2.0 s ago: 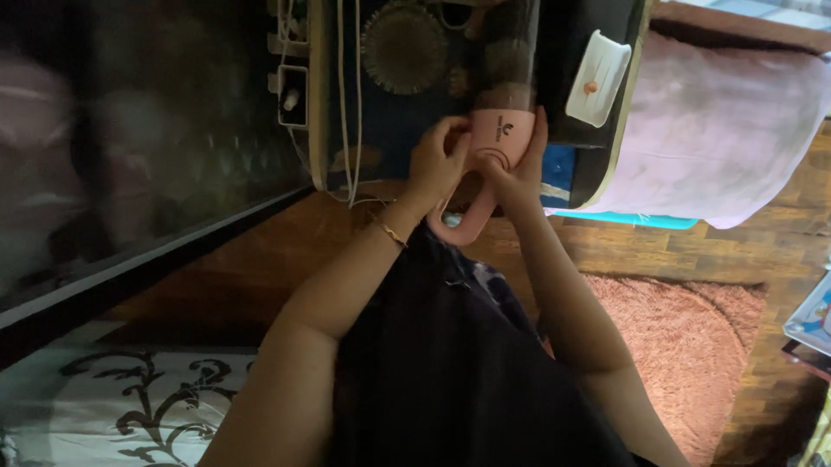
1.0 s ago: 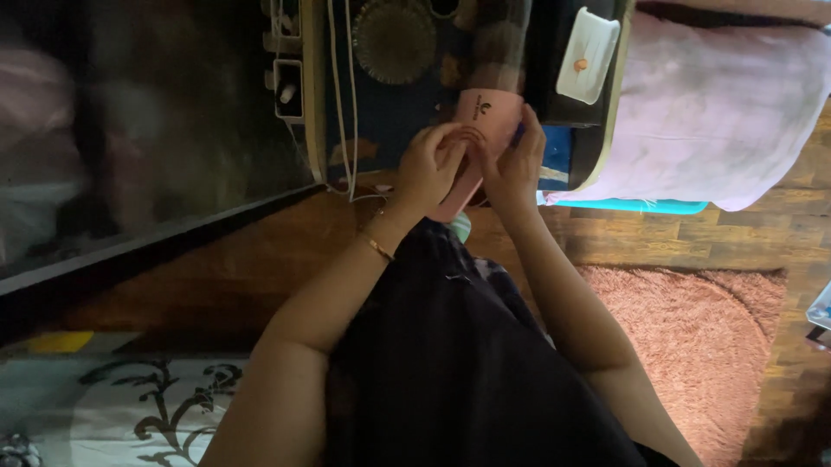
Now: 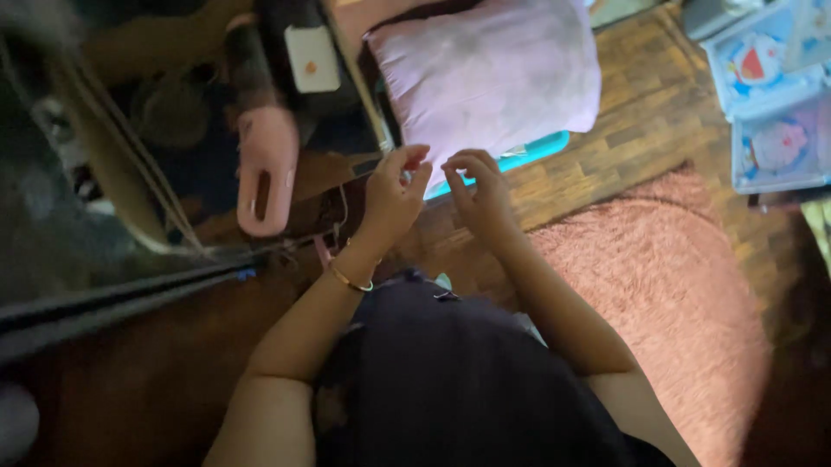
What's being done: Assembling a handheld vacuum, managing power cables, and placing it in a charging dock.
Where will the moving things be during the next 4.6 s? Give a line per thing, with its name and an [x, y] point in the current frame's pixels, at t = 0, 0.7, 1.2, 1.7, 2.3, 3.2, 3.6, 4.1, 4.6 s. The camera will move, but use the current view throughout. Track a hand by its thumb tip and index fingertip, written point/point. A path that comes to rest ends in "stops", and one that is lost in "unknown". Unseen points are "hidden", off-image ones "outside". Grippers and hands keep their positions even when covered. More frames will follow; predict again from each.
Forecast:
pink handheld vacuum: [266, 119] [264, 133] [283, 133] stops
left hand: [429, 166]/[425, 151] [244, 168]/[242, 162] [230, 148]/[226, 141] [232, 145]/[225, 136] [215, 142]/[206, 133] [219, 178]/[212, 174] [241, 188]/[220, 178] [221, 180]/[210, 175] [185, 159]/[183, 161]
right hand: [446, 174]/[448, 166] [263, 153]/[258, 143] [239, 120]/[241, 119] [262, 118]/[262, 115] [231, 86]/[220, 81] [228, 162]/[224, 158] [240, 169]/[226, 165] [218, 163]/[215, 164] [199, 131]/[196, 138]

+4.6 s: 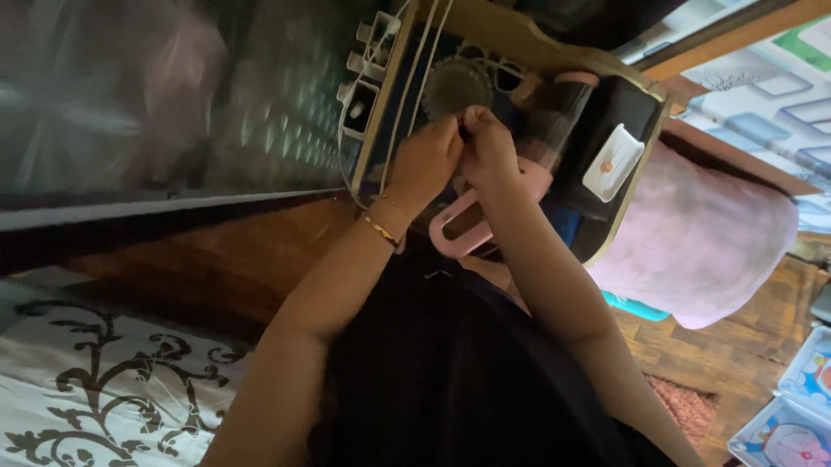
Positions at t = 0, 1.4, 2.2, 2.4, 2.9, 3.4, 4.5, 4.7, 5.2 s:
small light blue square piece: hidden hidden [466, 77] [465, 82] [453, 89] [374, 102] [363, 102] stops
small teal plastic holder: hidden hidden hidden hidden hidden [336, 118] [371, 124] hidden hidden
left hand: [459, 135]/[453, 132] [447, 97]/[445, 92] [445, 112]/[449, 82] [447, 123]/[449, 98] [438, 130]/[435, 101] [346, 143]/[343, 134] [362, 119]/[363, 101] [362, 112]/[362, 99] [358, 111]/[363, 98]
right hand: [471, 106]/[465, 111] [470, 88]/[466, 84] [483, 67]/[480, 69] [482, 71]/[477, 73] [470, 76]/[465, 80] [382, 92]/[377, 81] [368, 92]/[359, 88] stops

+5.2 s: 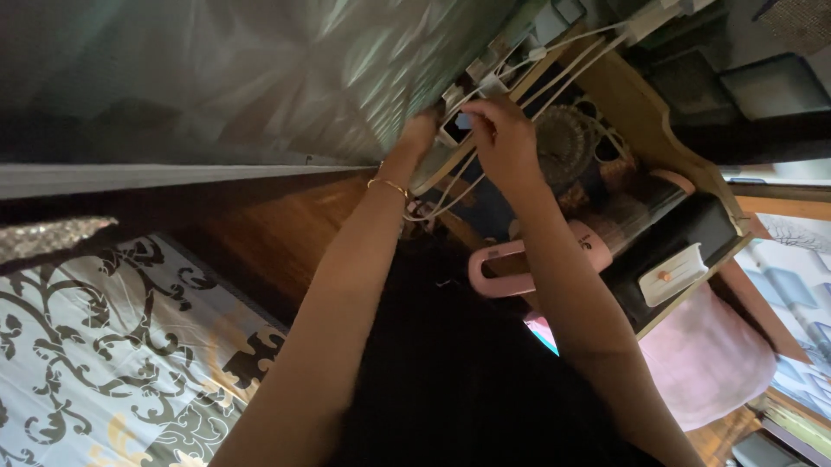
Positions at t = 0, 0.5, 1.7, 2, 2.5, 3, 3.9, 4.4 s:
small light blue square piece: [464, 122] [466, 123] [446, 148] [439, 150] [425, 157] [423, 155] [425, 159] [421, 166]
small teal plastic holder: hidden hidden [421, 165] [420, 167] [424, 176] stops
left hand: [431, 111]/[440, 100] [440, 106]/[440, 87] [429, 165]/[415, 131] [432, 189]/[427, 142] [448, 204]/[425, 150] [436, 211]/[426, 149] [426, 181]/[420, 149] [420, 185]/[413, 144]
right hand: [472, 116]/[466, 108] [475, 119]/[469, 112] [459, 141]/[451, 132] [454, 146]/[448, 128] [439, 151]/[431, 136] [430, 144]/[425, 138] [440, 152]/[427, 141] [431, 160]/[430, 154]

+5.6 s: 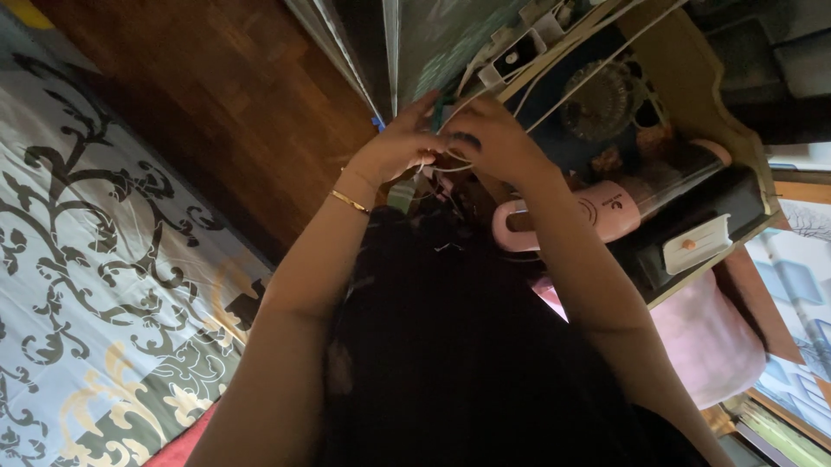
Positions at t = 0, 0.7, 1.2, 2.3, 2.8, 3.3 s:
small light blue square piece: [465, 140] [458, 118] [498, 100] hidden hidden hidden
small teal plastic holder: [438, 114] [433, 99] [477, 61] hidden hidden hidden
white charging cable: [457, 110] [448, 83] [475, 57] hidden hidden hidden
left hand: [447, 142]/[437, 93] [440, 112]/[438, 102] [484, 101]/[480, 84] [646, 225]/[655, 218] [664, 464]/[676, 462] outside
right hand: [449, 149]/[447, 137] [461, 121]/[462, 112] [500, 111]/[504, 103] [670, 246]/[657, 259] outside outside

